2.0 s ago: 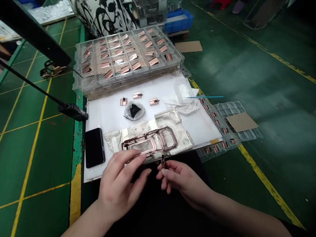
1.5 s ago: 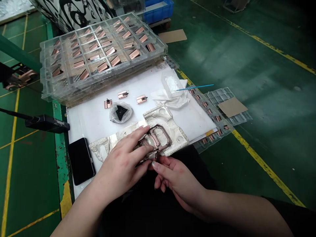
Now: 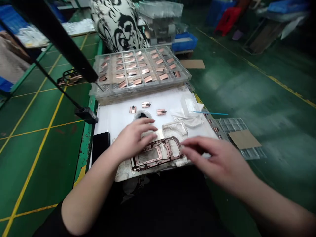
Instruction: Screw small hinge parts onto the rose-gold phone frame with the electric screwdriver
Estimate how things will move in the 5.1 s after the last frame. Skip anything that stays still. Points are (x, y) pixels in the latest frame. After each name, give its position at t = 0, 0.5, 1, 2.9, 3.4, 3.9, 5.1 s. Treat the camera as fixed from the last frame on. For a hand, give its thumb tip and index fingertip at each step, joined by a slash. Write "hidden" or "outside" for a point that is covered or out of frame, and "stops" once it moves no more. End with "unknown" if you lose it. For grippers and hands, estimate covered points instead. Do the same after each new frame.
rose-gold metal frame: (156, 153) (156, 153) (156, 153) (156, 153) (156, 153) (162, 152) (163, 151)
black electric screwdriver: (67, 43) (67, 43) (121, 19) hidden hidden hidden hidden
left hand: (156, 135)/(157, 131) (145, 122)/(142, 117) (144, 115)/(141, 117) (186, 172)/(190, 169) (188, 176)/(193, 180) (163, 147)/(160, 135) (161, 143)/(163, 142)

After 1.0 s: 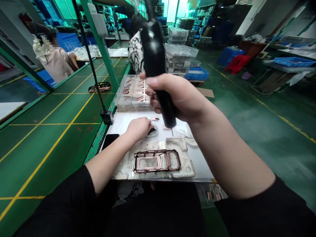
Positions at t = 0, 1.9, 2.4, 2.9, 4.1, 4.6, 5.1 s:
black electric screwdriver: (158, 72) hidden hidden hidden hidden (192, 123) (201, 124)
left hand: (153, 126)/(150, 128) (180, 176)/(184, 175) (182, 178)/(185, 184) (164, 156)/(163, 145) (162, 154)/(165, 153) (161, 153)/(162, 154) (161, 154)/(161, 155)

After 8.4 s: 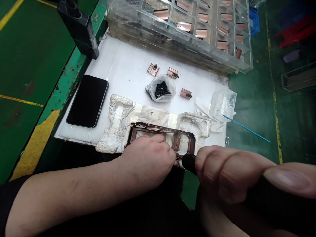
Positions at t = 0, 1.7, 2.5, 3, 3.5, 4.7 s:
rose-gold metal frame: (162, 140) (164, 139) (204, 173) (232, 174) (231, 235) (154, 230)
left hand: (173, 161)/(165, 163) (154, 153)/(153, 151) outside/(216, 229) outside/(237, 196) unknown

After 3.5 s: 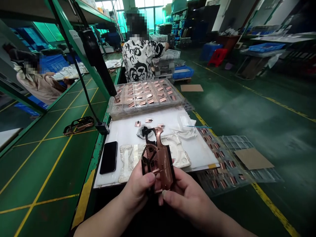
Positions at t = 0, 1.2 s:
rose-gold metal frame: (158, 161) (148, 187)
left hand: (156, 174)/(165, 154) (145, 201)/(150, 171)
right hand: (165, 196)/(156, 179) (143, 192)/(149, 197)

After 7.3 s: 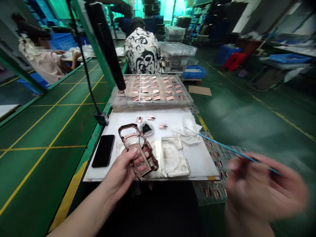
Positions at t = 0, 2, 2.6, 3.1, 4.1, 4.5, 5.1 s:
rose-gold metal frame: (138, 151) (156, 158) (150, 156) (150, 156) (150, 160) (150, 160) (148, 161)
small rose-gold hinge part: hidden (238, 171) (168, 173) (161, 165) (156, 149) stops
thin blue applicator stick: (237, 152) (200, 133) stops
left hand: (141, 149)/(141, 147) (149, 154)/(152, 148) (177, 180)/(177, 173) (161, 157)/(161, 168) (156, 147)/(158, 150) (157, 147)/(159, 152) (156, 149)/(160, 149)
right hand: (250, 161)/(251, 155) (236, 167)/(230, 169) (168, 178)/(165, 175) (162, 171)/(157, 171) (174, 157)/(170, 149) (174, 157)/(170, 150) (166, 163)/(160, 154)

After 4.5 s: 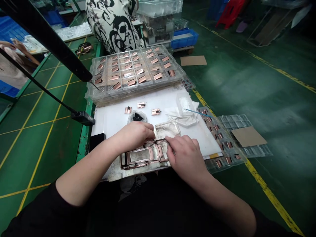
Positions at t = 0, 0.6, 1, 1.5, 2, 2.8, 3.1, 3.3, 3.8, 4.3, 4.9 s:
rose-gold metal frame: (146, 154) (144, 155) (149, 155) (147, 156) (140, 160) (138, 161) (138, 161) (138, 161) (153, 154) (155, 151) (155, 152)
small rose-gold hinge part: hidden hidden hidden hidden hidden (144, 160) (157, 190) (169, 201) (157, 179) (156, 165) (154, 166)
left hand: (151, 138)/(154, 142) (149, 141)/(155, 139) (147, 147)/(152, 143) (147, 152)/(152, 143) (141, 146)/(143, 140) (146, 167)/(146, 172) (155, 190)/(154, 191) (167, 200)/(165, 205) (150, 166)/(156, 151) (150, 163)/(158, 158) (151, 163)/(160, 158)
right hand: (171, 145)/(165, 138) (163, 153)/(156, 144) (163, 148)/(158, 146) (122, 89)/(123, 85) unknown

